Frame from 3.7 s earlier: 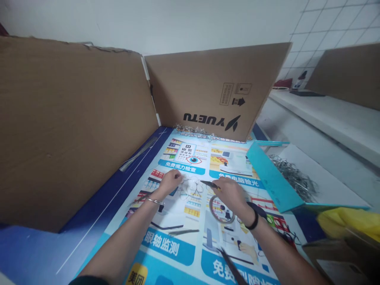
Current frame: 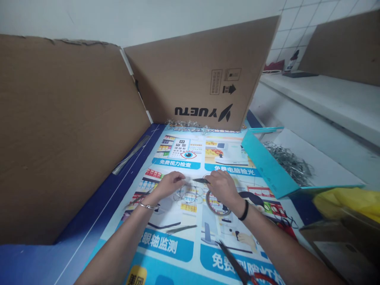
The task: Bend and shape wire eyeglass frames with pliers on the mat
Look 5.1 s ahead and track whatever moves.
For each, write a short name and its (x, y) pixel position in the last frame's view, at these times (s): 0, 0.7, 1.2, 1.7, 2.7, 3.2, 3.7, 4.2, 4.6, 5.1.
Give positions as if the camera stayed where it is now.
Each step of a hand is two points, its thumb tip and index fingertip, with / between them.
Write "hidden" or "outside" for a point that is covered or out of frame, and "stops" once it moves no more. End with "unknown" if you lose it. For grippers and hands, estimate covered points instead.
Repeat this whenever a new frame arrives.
left hand: (184, 181)/(185, 180) (183, 180)/(183, 185) (184, 180)/(184, 185) (185, 180)/(185, 185) (186, 185)/(188, 184) (186, 185)/(190, 187) (186, 184)/(188, 187) (187, 184)/(189, 188) (187, 186)/(188, 191) (188, 186)/(188, 191)

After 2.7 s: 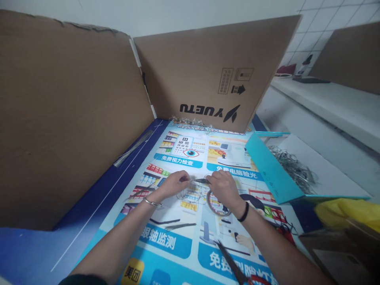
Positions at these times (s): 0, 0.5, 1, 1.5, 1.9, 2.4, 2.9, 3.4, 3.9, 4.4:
left hand: (188, 182)/(189, 182) (188, 183)/(191, 185) (187, 182)/(190, 185) (188, 182)/(191, 187) (188, 184)/(189, 189) stops

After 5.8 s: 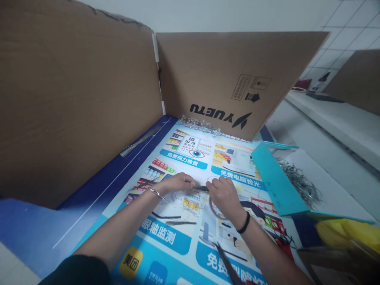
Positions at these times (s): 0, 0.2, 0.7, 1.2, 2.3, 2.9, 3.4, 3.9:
black needle-nose pliers: (202, 188) (203, 188) (204, 186) (204, 186) (209, 181) (208, 182) (209, 184) (211, 183)
thin silver wire frame: (193, 195) (193, 195) (193, 193) (193, 193) (191, 188) (191, 189) (193, 188) (195, 186)
left hand: (194, 187)/(193, 191) (194, 187)/(193, 190) (194, 185)/(194, 188) (194, 186)/(194, 189) (191, 182)/(192, 185) (191, 181)/(192, 184) (189, 180)/(192, 180) (194, 183)/(197, 174)
right hand: (210, 188)/(208, 187) (210, 187)/(208, 186) (211, 188)/(208, 185) (210, 188)/(207, 185) (213, 183)/(211, 181) (217, 184)/(214, 183) (217, 187)/(215, 189) (219, 187)/(218, 190)

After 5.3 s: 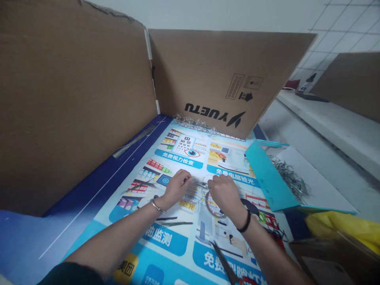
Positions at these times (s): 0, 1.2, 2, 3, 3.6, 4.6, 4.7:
left hand: (190, 179)/(191, 182) (191, 179)/(192, 182) (196, 181)/(197, 183) (195, 180)/(194, 183) (195, 182)/(195, 186) (186, 171)/(186, 174) (185, 171)/(186, 173)

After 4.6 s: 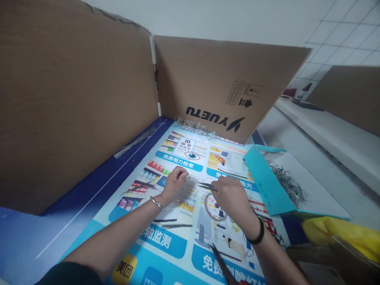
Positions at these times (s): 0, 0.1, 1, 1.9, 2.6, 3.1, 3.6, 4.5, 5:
left hand: (186, 174)/(187, 176) (186, 173)/(187, 176) (188, 176)/(189, 178) (191, 179)/(192, 182) (193, 182)/(193, 185) (194, 183)/(193, 186) (193, 182)/(193, 185) (195, 184)/(195, 187) (195, 186)/(194, 189)
right hand: (216, 189)/(215, 191) (213, 186)/(212, 185) (204, 189)/(205, 194) (211, 189)/(212, 189) (212, 192)/(211, 192) (210, 192)/(211, 194) (209, 191)/(211, 195) (210, 192)/(209, 192) (210, 193)/(208, 192)

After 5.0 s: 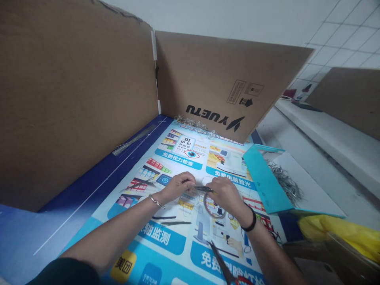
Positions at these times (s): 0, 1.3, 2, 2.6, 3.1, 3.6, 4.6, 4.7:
black needle-nose pliers: (205, 188) (208, 187) (204, 188) (203, 188) (222, 174) stops
left hand: (195, 183)/(193, 186) (194, 182)/(192, 184) (194, 181)/(192, 182) (194, 181)/(192, 182) (190, 174)/(188, 176) (191, 179)/(190, 179) (192, 176)/(191, 178) (190, 174)/(191, 176)
right hand: (209, 191)/(207, 190) (213, 188)/(212, 189) (211, 190)/(211, 193) (209, 191)/(209, 190) (221, 179)/(226, 174) stops

